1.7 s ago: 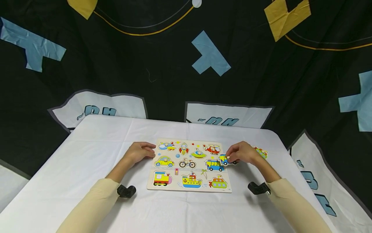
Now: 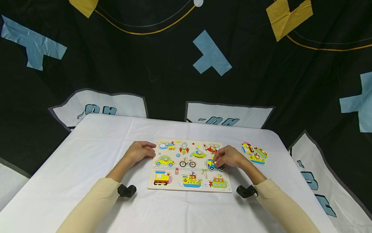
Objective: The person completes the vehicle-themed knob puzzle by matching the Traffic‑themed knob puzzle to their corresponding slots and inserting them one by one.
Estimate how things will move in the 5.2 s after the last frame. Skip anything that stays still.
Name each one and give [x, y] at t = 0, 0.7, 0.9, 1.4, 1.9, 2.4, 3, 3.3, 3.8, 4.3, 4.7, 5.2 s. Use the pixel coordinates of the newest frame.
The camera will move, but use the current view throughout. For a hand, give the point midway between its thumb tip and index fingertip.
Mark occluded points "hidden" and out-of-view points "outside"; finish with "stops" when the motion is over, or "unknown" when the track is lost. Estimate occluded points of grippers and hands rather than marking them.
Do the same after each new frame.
right hand: [210, 163] [209, 163] [209, 163] [209, 164] [210, 164] [210, 162] [219, 151] [228, 146] [239, 140] [242, 143] stops

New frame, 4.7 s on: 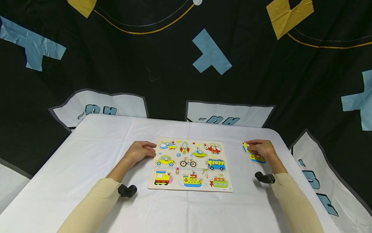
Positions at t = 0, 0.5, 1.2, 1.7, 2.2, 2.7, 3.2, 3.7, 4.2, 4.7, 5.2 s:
red and yellow train puzzle piece: [248, 147] [248, 147] [245, 147] [242, 145] [240, 147] [231, 147] [219, 148] [207, 152] [193, 159] [182, 168] [176, 172]
right hand: [243, 144] [242, 145] [241, 143] [237, 142] [235, 143] [227, 143] [216, 145] [203, 150] [191, 156] [180, 164] [174, 169]

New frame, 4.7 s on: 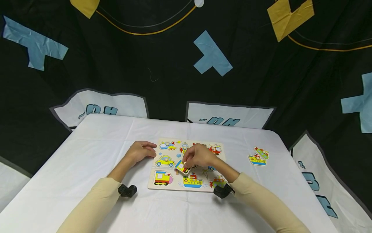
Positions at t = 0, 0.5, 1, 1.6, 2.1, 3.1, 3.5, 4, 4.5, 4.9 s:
red and yellow train puzzle piece: [183, 168] [177, 172] [176, 174] [175, 174] [171, 175] [163, 178] stops
right hand: [180, 164] [174, 169] [173, 171] [174, 171] [168, 173] [158, 177] [158, 178] [159, 178] [161, 174] [173, 163]

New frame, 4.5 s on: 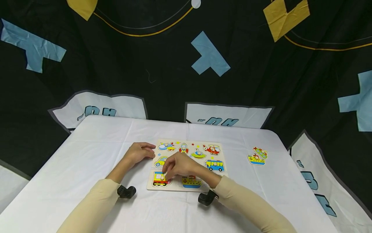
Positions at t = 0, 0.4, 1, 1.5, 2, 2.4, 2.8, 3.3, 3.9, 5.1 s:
yellow and blue ship puzzle piece: [256, 159] [256, 159] [256, 159] [256, 159] [256, 159] [256, 159] [256, 159] [256, 159] [255, 159] [245, 158]
right hand: [160, 174] [172, 163] [200, 148] [225, 145] [243, 146] [249, 149] [251, 153] [250, 156] [250, 157] [240, 154]

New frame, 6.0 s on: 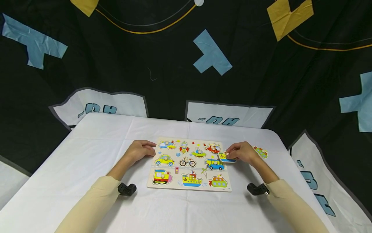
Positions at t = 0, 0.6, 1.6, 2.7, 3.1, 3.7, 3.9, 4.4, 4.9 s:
yellow and blue ship puzzle piece: [227, 157] [214, 159] [199, 171] [192, 180] stops
right hand: [221, 153] [209, 156] [194, 168] [187, 178] [187, 178] [191, 169] [198, 161] [218, 148] [236, 141]

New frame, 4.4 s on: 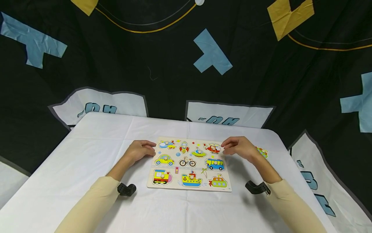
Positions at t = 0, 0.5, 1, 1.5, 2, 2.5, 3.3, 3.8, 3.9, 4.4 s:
right hand: [218, 148] [236, 141] [249, 140] [257, 145] [258, 149] stops

